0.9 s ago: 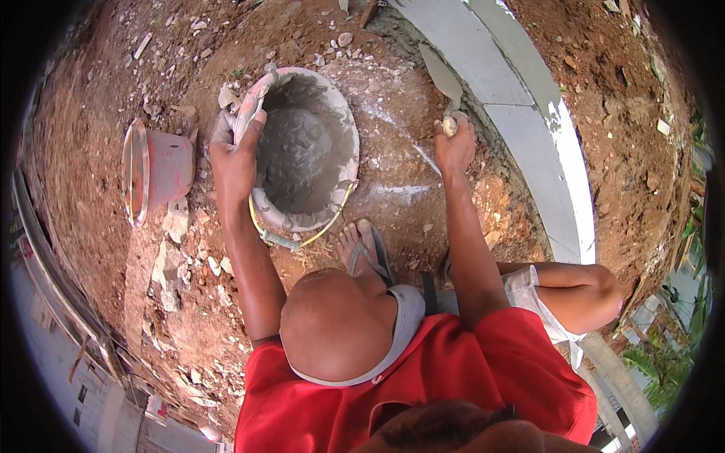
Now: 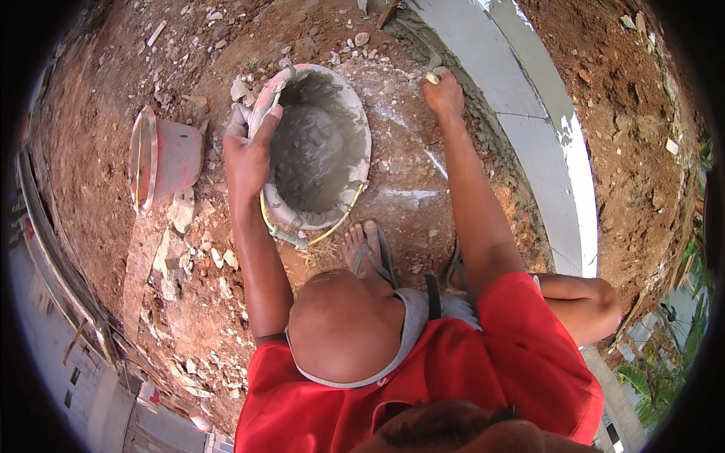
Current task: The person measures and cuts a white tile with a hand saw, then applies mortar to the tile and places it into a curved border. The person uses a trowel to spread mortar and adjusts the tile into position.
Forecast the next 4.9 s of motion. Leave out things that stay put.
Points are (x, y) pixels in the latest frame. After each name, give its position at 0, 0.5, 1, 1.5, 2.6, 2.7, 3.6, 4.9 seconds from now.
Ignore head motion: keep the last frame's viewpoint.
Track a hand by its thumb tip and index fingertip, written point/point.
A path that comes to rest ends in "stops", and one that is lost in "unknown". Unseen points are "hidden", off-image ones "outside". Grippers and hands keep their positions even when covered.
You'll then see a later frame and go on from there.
steel trowel with wooden handle: (432, 63) (439, 62) (410, 162) (505, 167) (515, 188) (512, 191) (507, 229) (598, 221)
pink mortar bucket with yellow handle: (310, 149) (308, 152) (317, 150) (310, 153) (349, 157) (348, 156) (293, 204) (509, 221)
left hand: (277, 108)/(272, 102) (273, 109)/(268, 103) (261, 115)/(258, 113) (252, 117)/(250, 107) (227, 118)/(223, 114) (225, 119)/(220, 116) (226, 135)/(219, 137) (281, 111)/(265, 122)
right hand: (422, 80)/(440, 74) (426, 86)/(444, 80) (396, 188)/(409, 187) (497, 179)/(505, 181) (502, 214)/(506, 220) (501, 217)/(505, 223) (503, 240)/(494, 248) (585, 251)/(575, 231)

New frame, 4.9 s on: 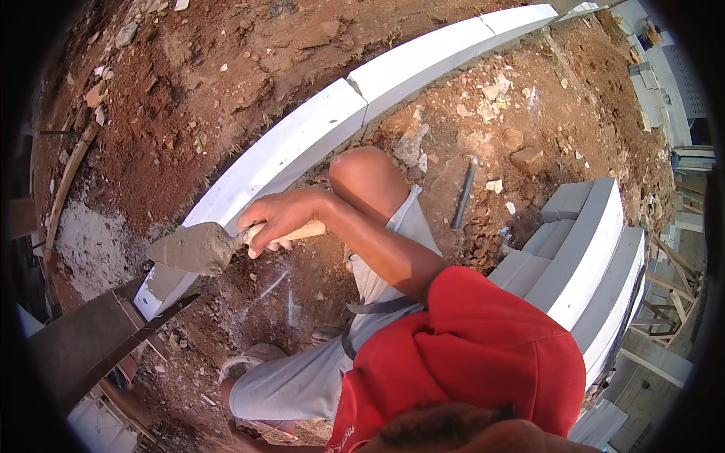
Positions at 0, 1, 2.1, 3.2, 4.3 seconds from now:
steel trowel with wooden handle: (224, 245) (224, 163) (320, 183) (347, 171) (375, 148)
left hand: (235, 391)/(242, 393) (223, 394)/(232, 401) (257, 373)/(258, 374) (146, 316)/(145, 319) (364, 114)/(366, 93)
right hand: (255, 258)/(251, 249) (251, 165)/(241, 177) (319, 190)/(320, 196) (342, 180)/(340, 185) (373, 149)/(373, 152)

